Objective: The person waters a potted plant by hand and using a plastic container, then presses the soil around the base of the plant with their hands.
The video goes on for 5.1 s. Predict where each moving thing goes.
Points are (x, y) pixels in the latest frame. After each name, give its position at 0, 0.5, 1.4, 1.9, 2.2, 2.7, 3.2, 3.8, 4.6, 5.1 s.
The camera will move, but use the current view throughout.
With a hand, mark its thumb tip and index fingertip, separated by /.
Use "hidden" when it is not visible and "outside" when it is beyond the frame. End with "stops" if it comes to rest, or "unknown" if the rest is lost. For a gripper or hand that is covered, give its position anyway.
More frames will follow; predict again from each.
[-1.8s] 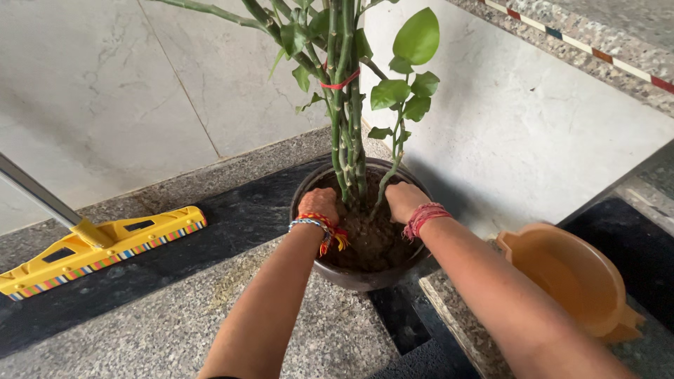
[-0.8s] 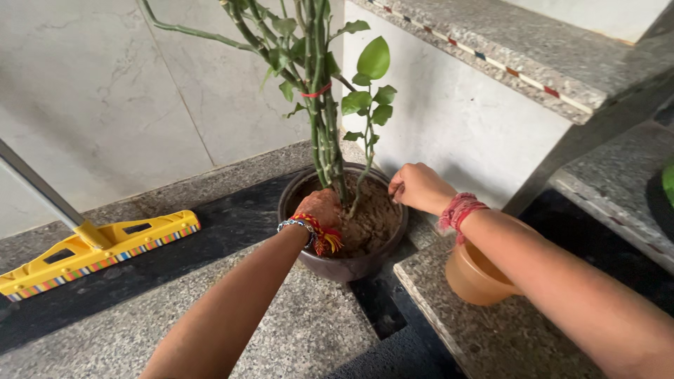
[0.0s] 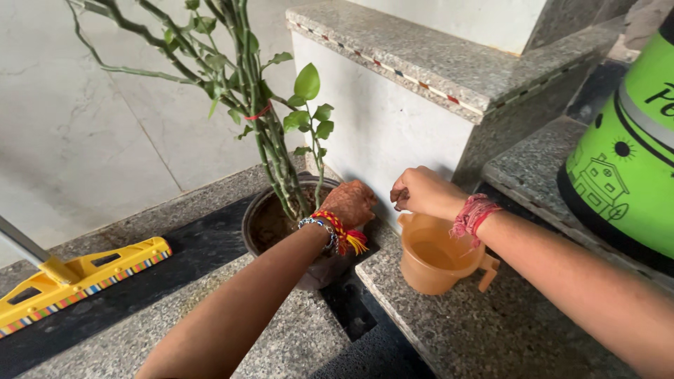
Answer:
left hand: (369, 217)/(372, 204) (411, 226)/(420, 215) (433, 257)/(448, 253) (428, 261)/(441, 253) (436, 254)/(449, 246) (436, 252)/(448, 245) (414, 240)/(424, 235) (412, 231)/(421, 227) (440, 248)/(448, 244) (434, 246)/(441, 244)
right hand: (400, 208)/(397, 202) (428, 223)/(425, 210) (448, 251)/(440, 240) (447, 262)/(432, 242) (442, 265)/(424, 247) (444, 272)/(425, 251) (455, 255)/(444, 244) (464, 244)/(453, 234) (450, 272)/(437, 262) (454, 259)/(439, 245)

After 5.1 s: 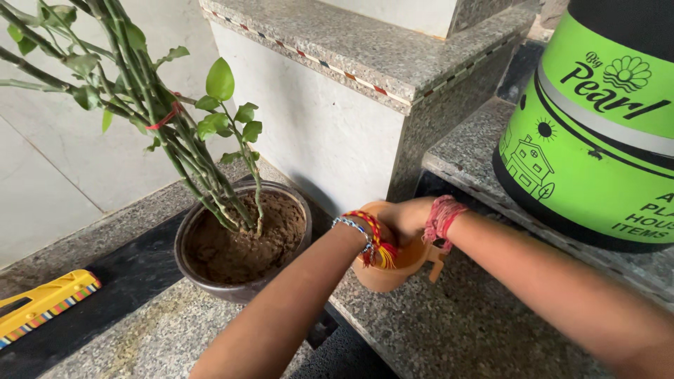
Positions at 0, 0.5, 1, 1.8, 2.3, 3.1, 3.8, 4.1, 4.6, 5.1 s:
orange plastic mug: (388, 248) (388, 248) (388, 248) (385, 245) (386, 241) (386, 241) (347, 248) (324, 257) (300, 269) (278, 263)
left hand: (380, 240)/(388, 237) (370, 218)/(379, 217) (376, 227)/(388, 229) (365, 259)/(362, 243) (364, 269)/(362, 247) (354, 256)/(357, 254) (309, 269)/(313, 264) (286, 282)/(288, 278) (260, 297)/(261, 291) (236, 299)/(237, 288)
right hand: (401, 250)/(387, 238) (387, 230)/(382, 210) (396, 230)/(384, 226) (364, 258)/(379, 259) (380, 287)/(408, 281) (395, 284)/(409, 275) (358, 293)/(369, 279) (336, 308)/(351, 289) (314, 318)/(329, 296) (294, 315)/(311, 296)

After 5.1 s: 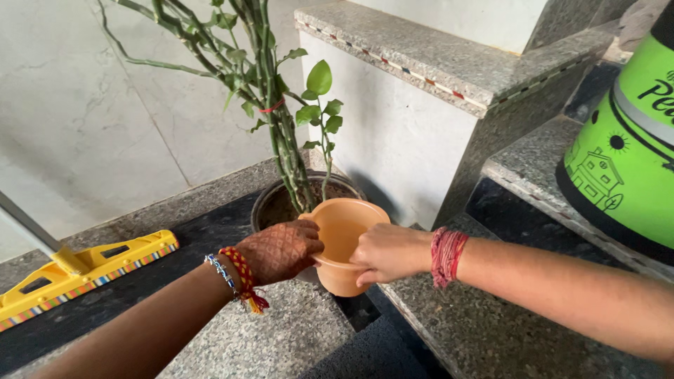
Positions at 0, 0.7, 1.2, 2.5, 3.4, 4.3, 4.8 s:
orange plastic mug: (347, 243) (326, 232) (320, 224) (329, 219) (356, 194) (341, 205) (330, 212)
left hand: (312, 266)/(313, 256) (294, 256)/(295, 247) (295, 250)/(296, 234) (301, 240)/(300, 228) (300, 180)/(307, 176) (303, 207)/(301, 208) (292, 212)/(290, 213)
right hand: (360, 288)/(375, 275) (341, 272)/(355, 258) (335, 222)/(335, 213) (349, 199)/(353, 209) (379, 170)/(387, 174) (357, 178)/(368, 183) (341, 183)/(349, 190)

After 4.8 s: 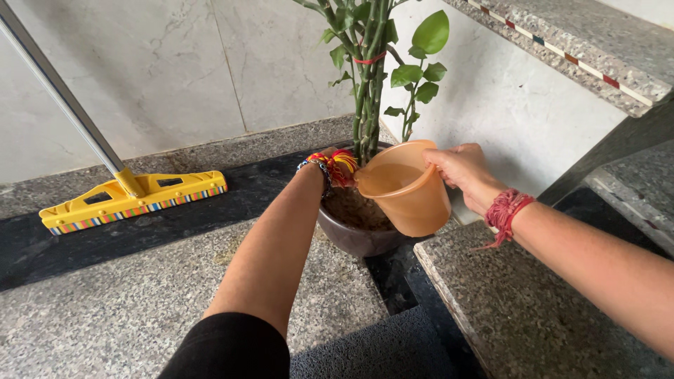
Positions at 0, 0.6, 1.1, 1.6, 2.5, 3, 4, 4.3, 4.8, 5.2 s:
orange plastic mug: (408, 187) (412, 187) (434, 188) (451, 190) (467, 192) (467, 191) (462, 188) (461, 189) stops
left hand: (351, 179)/(348, 179) (357, 178)/(354, 178) (377, 180)/(374, 180) (393, 180)/(390, 179) (414, 184)/(411, 182) (417, 182)/(414, 180) (414, 173)/(411, 171) (414, 176)/(410, 173) stops
right hand: (426, 158)/(435, 168) (435, 161)/(450, 168) (460, 162)/(476, 170) (480, 165)/(493, 171) (492, 167)/(505, 171) (491, 167)/(498, 172) (490, 161)/(494, 166) (489, 162)/(494, 169) (484, 165)/(493, 173) (484, 166)/(492, 174)

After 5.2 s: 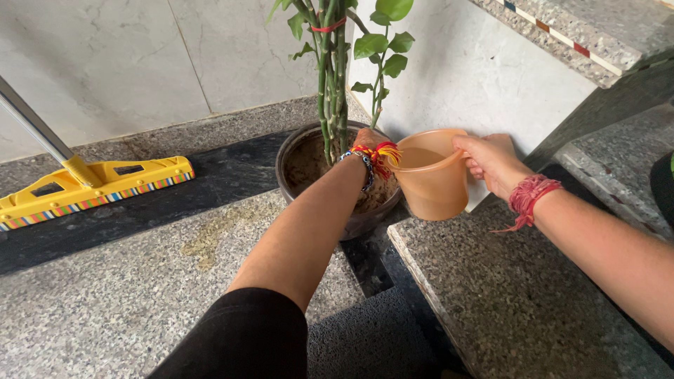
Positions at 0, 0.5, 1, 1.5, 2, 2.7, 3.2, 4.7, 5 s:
orange plastic mug: (432, 174) (429, 173) (430, 166) (429, 157) (434, 157) (419, 133) (416, 107) (414, 11) (410, 12)
left hand: (388, 161)/(384, 158) (387, 160)/(384, 157) (387, 157)/(383, 154) (384, 151)/(381, 148) (380, 151)/(375, 147) (364, 118)/(361, 112) (371, 86)/(371, 94) (338, 20)/(350, 17) (333, 22)/(346, 19)
right hand: (455, 144)/(462, 153) (454, 143)/(460, 152) (452, 134)/(457, 142) (451, 123)/(451, 130) (459, 127)/(463, 133) (450, 94)/(460, 101) (451, 61)/(459, 68) outside outside

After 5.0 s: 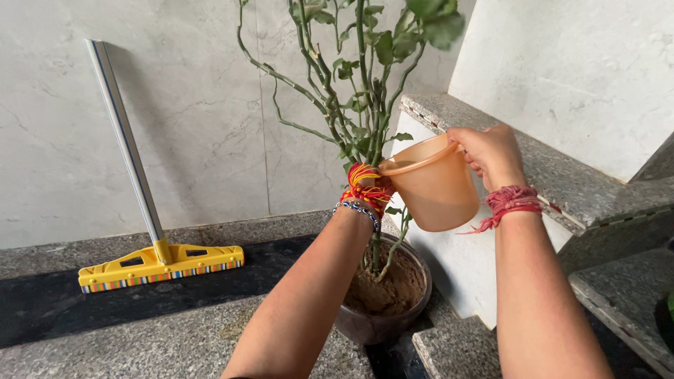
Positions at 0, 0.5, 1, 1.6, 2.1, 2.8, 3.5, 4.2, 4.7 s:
orange plastic mug: (434, 183) (440, 182) (461, 180) (460, 184) (454, 184) (460, 182) (456, 186) (459, 188) (462, 189)
left hand: (378, 165)/(387, 164) (389, 164)/(397, 161) (380, 186)/(392, 193) (375, 197)/(390, 206) (377, 205)/(385, 208) (386, 214)/(391, 211) (381, 212)/(384, 213) (374, 206)/(382, 211) (364, 213)/(379, 227)
right hand: (453, 136)/(465, 148) (461, 132)/(471, 144) (486, 133)/(495, 144) (482, 136)/(496, 146) (477, 136)/(490, 147) (484, 133)/(498, 142) (480, 138)/(492, 146) (480, 138)/(491, 150) (483, 140)/(497, 151)

